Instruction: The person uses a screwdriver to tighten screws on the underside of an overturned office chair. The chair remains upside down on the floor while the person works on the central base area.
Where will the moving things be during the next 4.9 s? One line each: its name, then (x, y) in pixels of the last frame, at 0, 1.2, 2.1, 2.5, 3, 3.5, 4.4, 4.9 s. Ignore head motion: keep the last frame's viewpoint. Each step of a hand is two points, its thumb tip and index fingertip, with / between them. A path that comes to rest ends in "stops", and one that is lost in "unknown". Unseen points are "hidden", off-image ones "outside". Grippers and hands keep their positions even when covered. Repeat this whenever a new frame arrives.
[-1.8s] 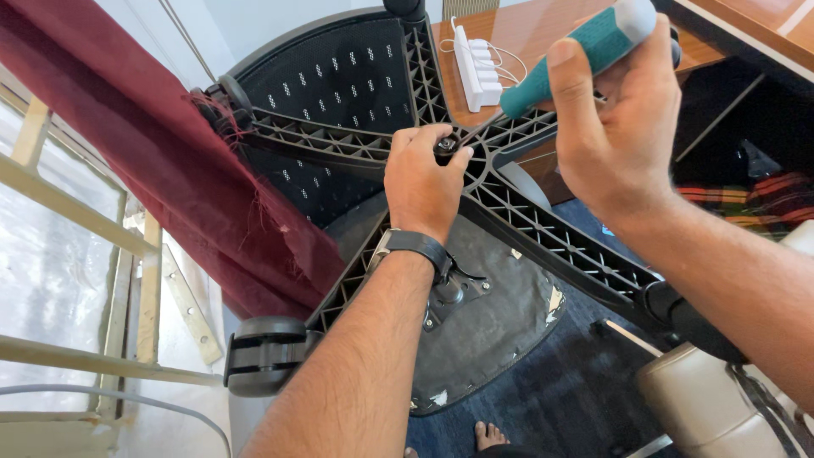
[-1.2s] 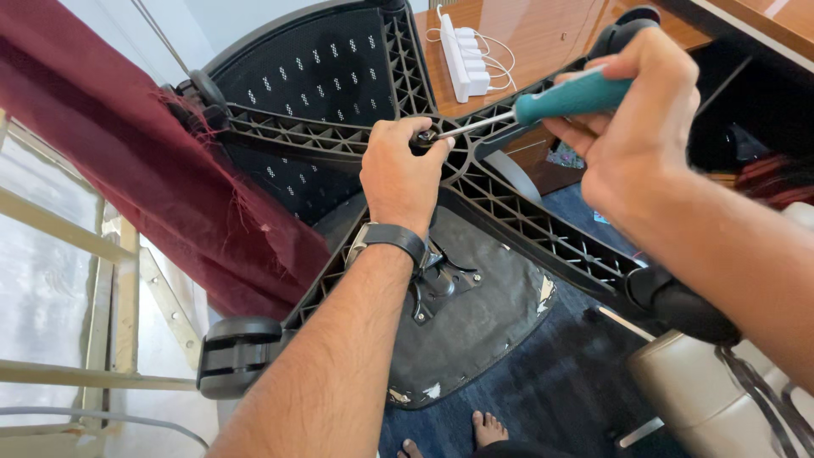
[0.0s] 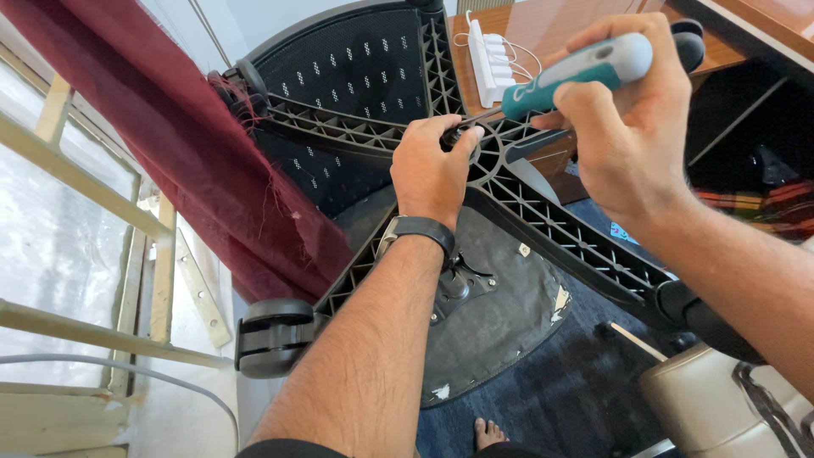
teal and grey screwdriver: (549, 89) (495, 45) (445, 79) (521, 71) (538, 83) (554, 90) (551, 120) (522, 141)
left hand: (476, 130)/(459, 121) (476, 132)/(450, 111) (464, 142)/(452, 122) (477, 141)/(455, 123) (484, 142)/(460, 139) (486, 140)/(463, 135) (488, 140)/(469, 127) (474, 149)/(474, 125)
right hand: (574, 81)/(583, 39) (481, 51)/(499, 22) (439, 117)/(449, 71) (523, 56)/(550, 31) (529, 89)/(556, 68) (545, 98)/(577, 73) (526, 150)/(567, 103) (505, 181)/(526, 120)

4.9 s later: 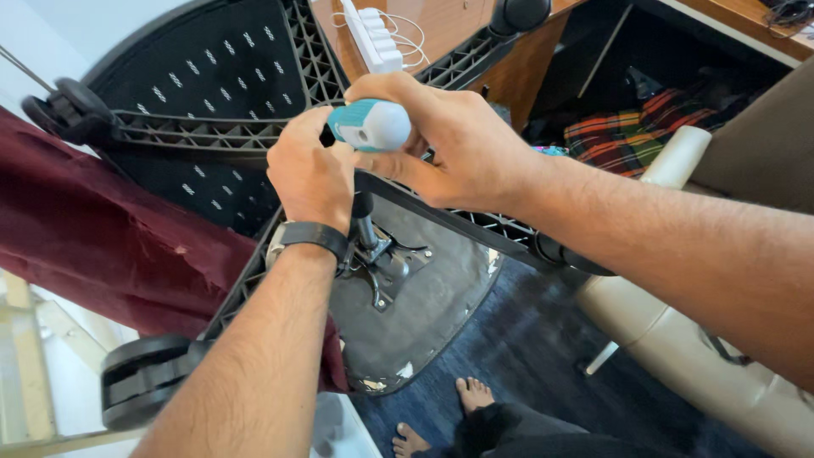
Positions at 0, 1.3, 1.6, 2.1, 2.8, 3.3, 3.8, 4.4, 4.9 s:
teal and grey screwdriver: (361, 125) (356, 167) (387, 90) (384, 98) (409, 92) (367, 120) (387, 74) (392, 100) (381, 102)
right hand: (360, 171)/(357, 101) (371, 196)/(337, 129) (368, 105)/(394, 51) (372, 128)/(395, 73) (385, 85)/(444, 90) (369, 132)/(360, 84) (371, 63)/(418, 41) (376, 91)/(414, 57) (382, 108)/(394, 80)

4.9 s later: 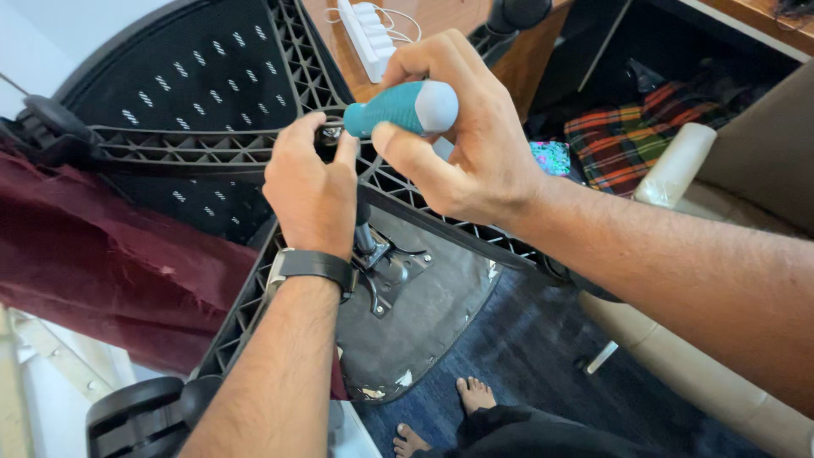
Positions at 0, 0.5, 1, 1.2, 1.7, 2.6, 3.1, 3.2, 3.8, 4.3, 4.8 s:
teal and grey screwdriver: (389, 111) (381, 101) (391, 95) (383, 98) (398, 108) (395, 99) (396, 103) (396, 91) (398, 87) (408, 84) (372, 101)
right hand: (390, 118)/(404, 87) (394, 124)/(397, 80) (392, 71)/(424, 57) (396, 109)/(401, 83) (397, 87)/(436, 57) (426, 91)/(427, 62) (419, 91)/(444, 44) (429, 91)/(438, 45) (434, 73)/(445, 42) (433, 53)/(456, 34) (384, 111)/(387, 73)

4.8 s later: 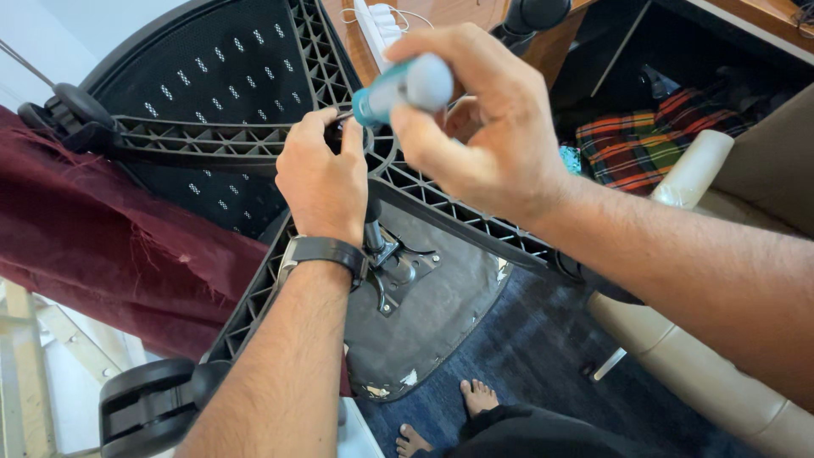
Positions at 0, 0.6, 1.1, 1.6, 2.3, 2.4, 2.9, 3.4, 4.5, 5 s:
teal and grey screwdriver: (392, 94) (388, 93) (397, 73) (392, 74) (393, 75) (388, 61) (389, 73) (372, 63) (340, 51) (329, 57)
left hand: (352, 122)/(337, 115) (360, 119)/(338, 98) (356, 111)/(340, 104) (356, 115)/(343, 104) (359, 114)/(340, 104) (353, 113)/(337, 106) (353, 112)/(343, 108) (349, 108)/(333, 87) (342, 111)/(339, 101) (340, 120)/(336, 117)
right hand: (404, 105)/(408, 66) (391, 121)/(398, 56) (405, 84)/(419, 28) (400, 80)/(419, 29) (411, 76)/(425, 30) (420, 83)/(425, 33) (375, 79)/(384, 30) (395, 52)/(392, 50) (327, 92)/(347, 31) (327, 103)/(359, 30)

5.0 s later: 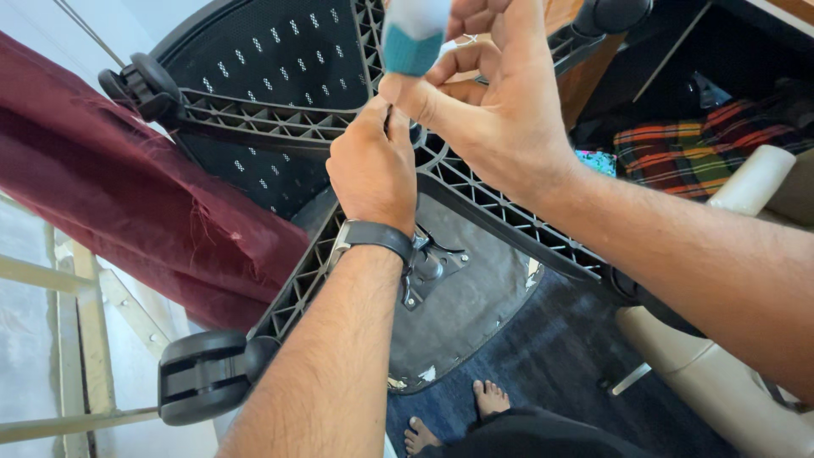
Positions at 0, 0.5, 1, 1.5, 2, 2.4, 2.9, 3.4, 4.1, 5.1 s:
teal and grey screwdriver: (411, 43) (421, 36) (448, 47) (447, 47) (432, 62) (426, 64) (463, 61) (438, 47) (373, 57) (400, 43)
left hand: (400, 108)/(394, 105) (405, 104)/(402, 91) (409, 106)/(403, 89) (407, 102)/(405, 89) (403, 105)/(402, 89) (401, 113)/(402, 92) (410, 105)/(399, 97) (406, 106)/(406, 89) (391, 103)/(390, 99) (388, 105)/(377, 117)
right hand: (401, 90)/(444, 18) (421, 80)/(433, 24) (424, 76)/(445, 10) (439, 78)/(456, 13) (441, 93)/(437, 23) (409, 93)/(448, 20) (418, 49)/(477, 10) (407, 74)/(452, 2) (367, 116)/(394, 34) (377, 78)/(401, 21)

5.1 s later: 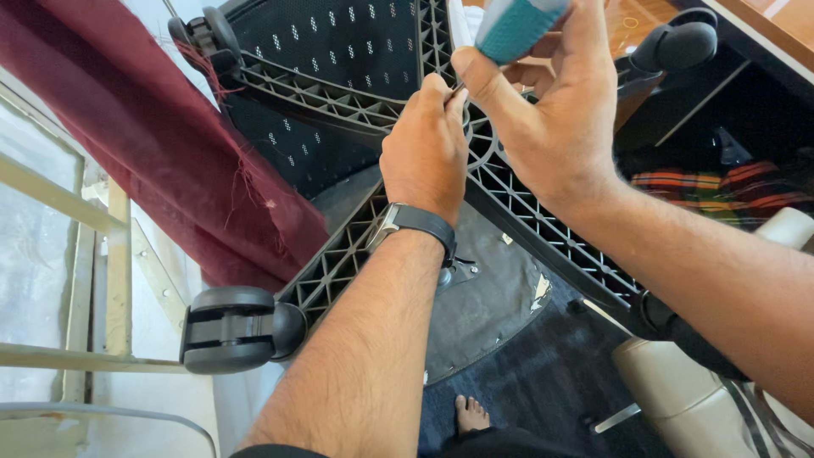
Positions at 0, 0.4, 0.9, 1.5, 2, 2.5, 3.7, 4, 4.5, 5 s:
teal and grey screwdriver: (509, 33) (515, 28) (542, 29) (552, 40) (526, 31) (533, 29) (483, 66) (521, 48) (522, 54) (562, 43)
left hand: (461, 95)/(445, 105) (464, 93)/(463, 83) (471, 94)/(464, 90) (477, 98)/(454, 104) (467, 91)/(461, 88) (473, 98)/(470, 81) (451, 111)/(446, 80) (469, 103)/(472, 86) (466, 107)/(451, 121) (471, 102)/(465, 96)
right hand: (475, 63)/(516, 12) (489, 52)/(525, 11) (527, 37)/(562, 4) (504, 54)/(535, 29) (504, 55)/outside (531, 38)/outside (459, 98)/(516, 29) (497, 80)/(538, 13) (468, 77)/(524, 25) (510, 36)/(538, 30)

